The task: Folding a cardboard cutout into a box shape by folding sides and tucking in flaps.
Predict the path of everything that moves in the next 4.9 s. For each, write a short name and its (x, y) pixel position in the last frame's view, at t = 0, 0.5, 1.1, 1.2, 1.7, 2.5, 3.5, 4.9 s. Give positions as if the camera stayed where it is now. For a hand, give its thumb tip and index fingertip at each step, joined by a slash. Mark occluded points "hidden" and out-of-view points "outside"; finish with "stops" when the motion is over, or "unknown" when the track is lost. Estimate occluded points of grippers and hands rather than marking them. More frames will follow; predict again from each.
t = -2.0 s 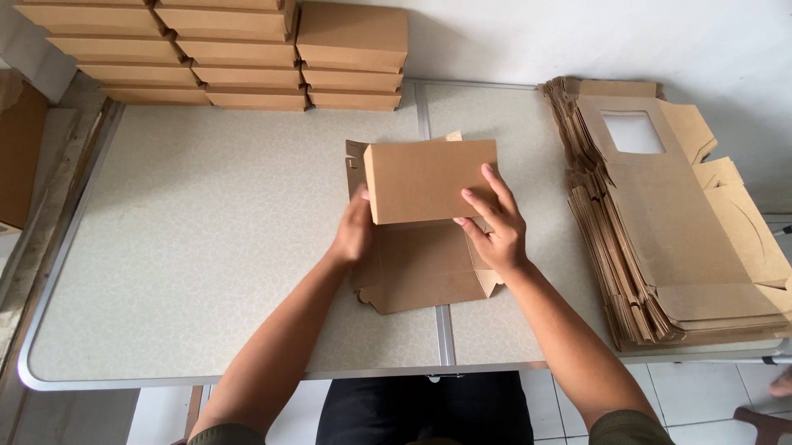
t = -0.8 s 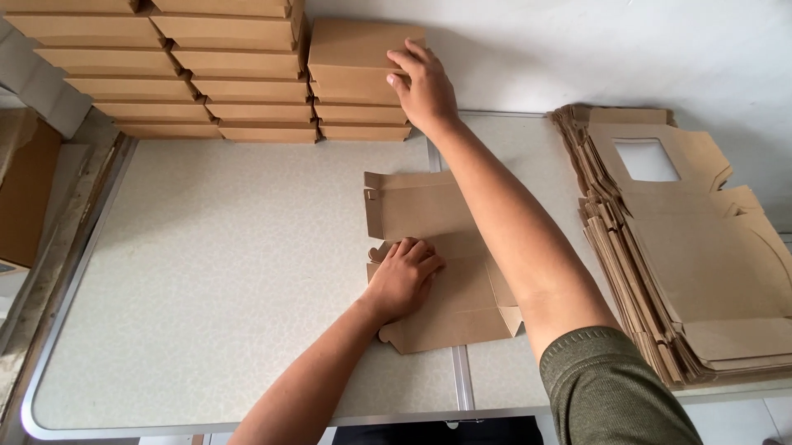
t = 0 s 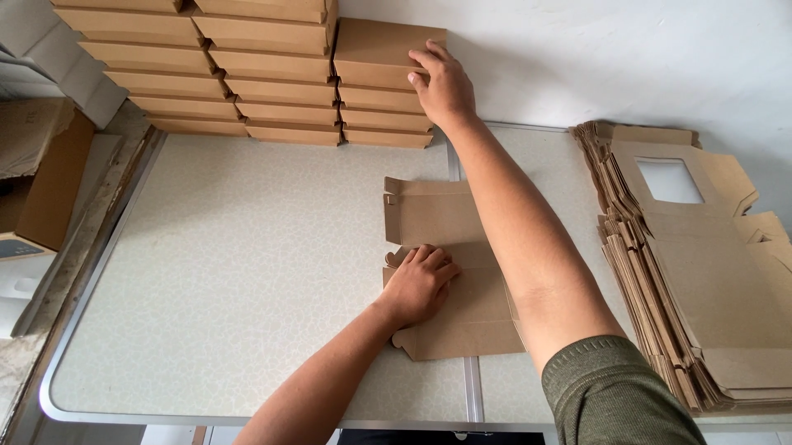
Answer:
folded brown cardboard box: (389, 56) (405, 73) stops
left hand: (445, 278)/(457, 271) (445, 283)/(451, 272) (445, 286)/(441, 264) (461, 308)/(447, 272) (453, 339)/(453, 299) (450, 298)/(435, 295) (434, 288)/(431, 270) (443, 299)/(441, 268)
right hand: (415, 75)/(412, 52) (435, 165)/(435, 129) (472, 309)/(475, 287) (474, 340)/(477, 298) (474, 333)/(476, 299) (473, 302)/(482, 303) (467, 295)/(470, 277) (479, 303)/(483, 272)

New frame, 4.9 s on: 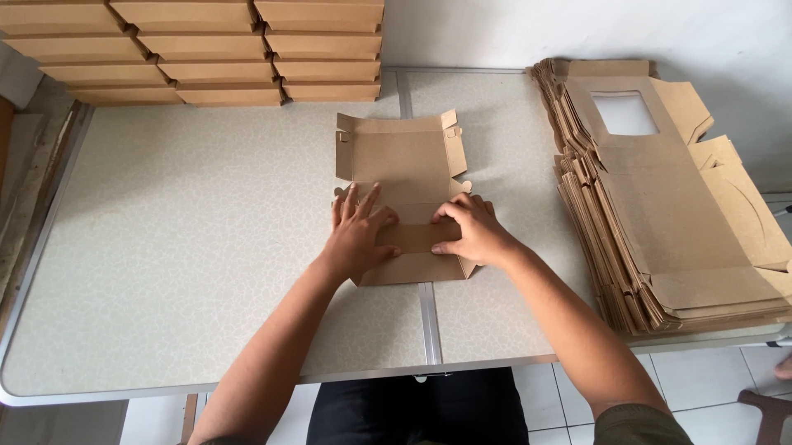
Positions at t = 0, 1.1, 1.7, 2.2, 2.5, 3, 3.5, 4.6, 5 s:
left hand: (398, 253)/(394, 222) (351, 229)/(372, 221) (378, 253)/(385, 238) (373, 264)/(390, 238) (375, 263)/(388, 237) (377, 245)/(389, 228) (419, 270)/(434, 246) (392, 236)/(380, 205) (375, 228)/(323, 200)
right hand: (435, 254)/(437, 223) (472, 215)/(464, 219) (474, 210)/(486, 220) (475, 210)/(484, 219) (473, 209)/(483, 217) (445, 241)/(442, 224) (454, 227)/(450, 213) (445, 242)/(452, 243) (445, 243)/(457, 248)

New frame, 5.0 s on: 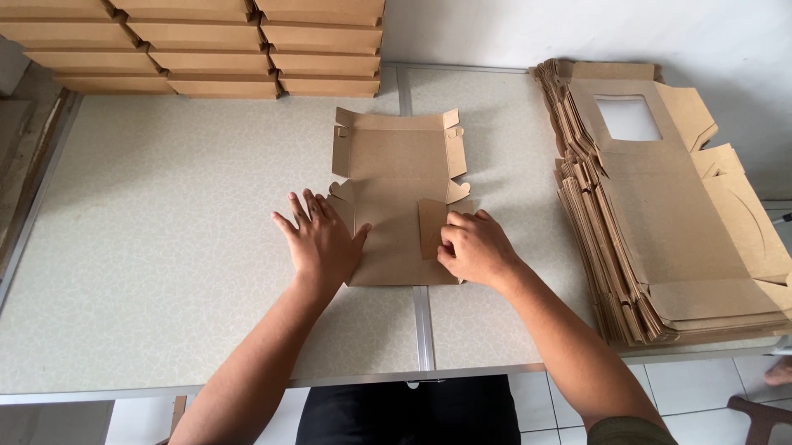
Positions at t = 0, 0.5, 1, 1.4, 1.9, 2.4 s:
die-cut cardboard box blank: (400, 198) (395, 201) (393, 203) (394, 203) (411, 206) (414, 206)
left hand: (371, 230)/(318, 199) (347, 231)/(343, 239) (375, 236)/(364, 241) (354, 231)/(349, 230) (380, 246)/(375, 227) (369, 244)/(367, 235)
right hand: (442, 247)/(454, 252) (442, 251)/(453, 254) (443, 251)/(452, 255) (441, 250)/(452, 255) (422, 261)/(403, 240) (425, 261)/(401, 235)

